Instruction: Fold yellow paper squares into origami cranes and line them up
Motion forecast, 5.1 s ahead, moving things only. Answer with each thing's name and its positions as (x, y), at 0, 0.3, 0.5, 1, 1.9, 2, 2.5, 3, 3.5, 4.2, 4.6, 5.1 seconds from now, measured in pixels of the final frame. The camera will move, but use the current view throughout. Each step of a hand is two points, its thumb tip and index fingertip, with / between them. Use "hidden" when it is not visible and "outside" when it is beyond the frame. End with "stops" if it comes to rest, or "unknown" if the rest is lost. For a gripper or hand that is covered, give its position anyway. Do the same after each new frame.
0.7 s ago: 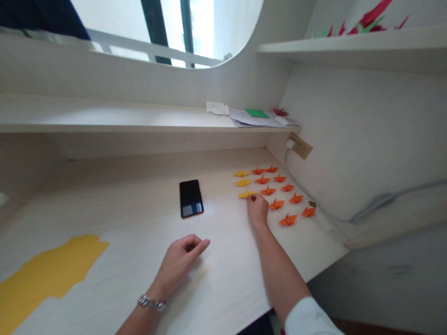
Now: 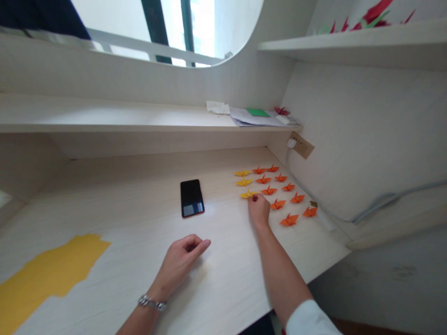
yellow paper square: hidden hidden hidden hidden (56, 266) (59, 259) (185, 250) (202, 243) (201, 246) (202, 243) (204, 243) (200, 246)
left hand: (210, 242)/(202, 254) (209, 242)/(202, 254) (209, 243)/(205, 253) (165, 250)/(167, 246) (49, 278)/(54, 275) (42, 279)/(45, 274) (175, 257)/(168, 241) (189, 250)/(183, 239) (192, 250)/(182, 251) (191, 263)/(193, 248) (194, 260)/(196, 249) (187, 260)/(190, 251)
right hand: (252, 198)/(251, 197) (252, 198)/(251, 197) (250, 197)/(254, 196) (224, 222)/(228, 230) (225, 222)/(229, 231) (226, 221)/(229, 229) (190, 242)/(194, 238) (212, 228)/(210, 217) (213, 245)/(206, 239) (216, 242)/(210, 234) (219, 242)/(212, 237) (219, 246)/(207, 241)

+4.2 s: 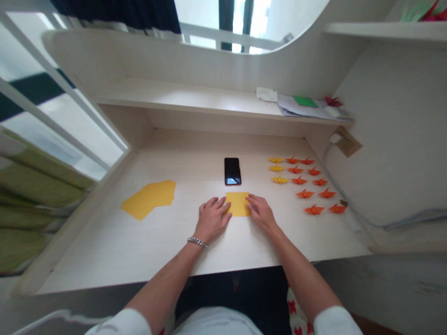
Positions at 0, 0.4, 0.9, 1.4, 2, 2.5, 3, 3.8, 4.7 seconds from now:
yellow paper square: (237, 204) (239, 204) (237, 205) (234, 185) (236, 181) (234, 186) (235, 188) (236, 193) (236, 196)
left hand: (230, 214)/(232, 206) (231, 213)/(233, 207) (229, 210)/(230, 206) (233, 195)/(235, 192) (234, 190)/(234, 185) (231, 187)/(228, 184) (231, 187)/(229, 182) (233, 191)/(232, 187) (235, 192)/(236, 194)
right hand: (248, 206)/(244, 200) (250, 208)/(244, 202) (249, 210)/(242, 203) (245, 194)/(240, 192) (243, 185)/(243, 185) (241, 186)/(241, 185) (239, 187)/(241, 183) (243, 190)/(240, 187) (241, 191)/(240, 186)

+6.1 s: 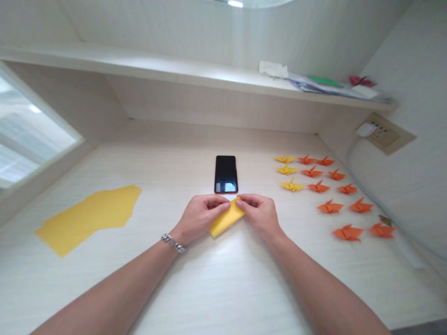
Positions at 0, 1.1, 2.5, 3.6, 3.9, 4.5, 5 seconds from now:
yellow paper square: (227, 218) (228, 219) (227, 215) (241, 196) stops
left hand: (230, 205)/(232, 207) (232, 206)/(232, 209) (229, 200)/(228, 201) (234, 209)/(234, 214) (235, 211)/(235, 214) stops

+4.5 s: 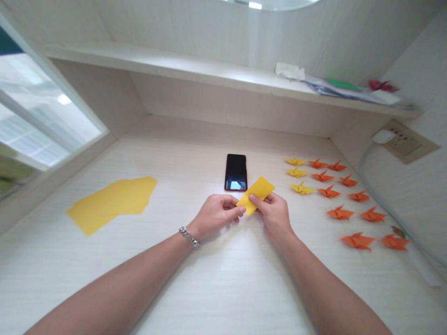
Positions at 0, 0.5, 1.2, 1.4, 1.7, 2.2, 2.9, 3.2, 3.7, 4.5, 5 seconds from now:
yellow paper square: (255, 195) (255, 195) (254, 197) (251, 194) (249, 192) (247, 188) (238, 220) (236, 223) (225, 211) (252, 207) (242, 223)
left hand: (246, 210)/(245, 213) (245, 208)/(244, 215) (245, 205)/(245, 213) (246, 203)/(244, 211) (244, 201)/(243, 208) (242, 198)/(241, 205) (240, 210)/(239, 206) (235, 210)/(235, 211) (224, 201)/(223, 201) (226, 206)/(230, 207) (238, 214)/(237, 212)
right hand: (252, 197)/(252, 193) (251, 197)/(251, 193) (249, 200)/(248, 196) (250, 197)/(247, 200) (248, 197)/(247, 207) (243, 203)/(247, 209) (242, 215)/(242, 219) (241, 214)/(238, 216) (258, 212)/(254, 216) (260, 203)/(261, 205) (244, 214)/(244, 214)

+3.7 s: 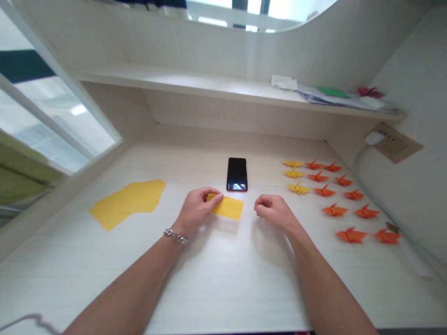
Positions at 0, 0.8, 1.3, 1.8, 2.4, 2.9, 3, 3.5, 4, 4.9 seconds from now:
yellow paper square: (226, 207) (250, 202) (241, 216) (237, 210) (232, 216) (229, 218) (228, 219) (229, 221) stops
left hand: (225, 197)/(225, 198) (227, 202)/(231, 203) (238, 208)/(237, 207) (237, 207)/(237, 207) (235, 209)/(236, 208) (233, 210)/(235, 205) (232, 209)/(234, 206) (232, 211)/(235, 210) (233, 213)/(240, 211) (238, 209)/(238, 207)
right hand: (255, 207)/(252, 211) (257, 198)/(258, 201) (242, 208)/(243, 209) (245, 204)/(246, 202) (243, 209)/(241, 209) (244, 212)/(240, 205) (245, 212)/(241, 205) (247, 212)/(241, 207) (243, 213)/(240, 210) (241, 210)/(244, 201)

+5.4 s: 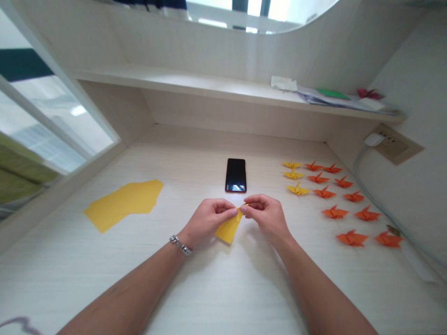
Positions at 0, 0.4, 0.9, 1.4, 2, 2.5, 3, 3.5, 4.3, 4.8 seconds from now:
right hand: (241, 209)/(245, 203) (242, 208)/(246, 205) (243, 206)/(245, 205) (242, 209)/(244, 203) (242, 209)/(246, 204) (249, 201)/(248, 199) (241, 211)/(242, 206) (241, 211)/(241, 208) (241, 205)/(241, 208) (245, 219)/(241, 223)

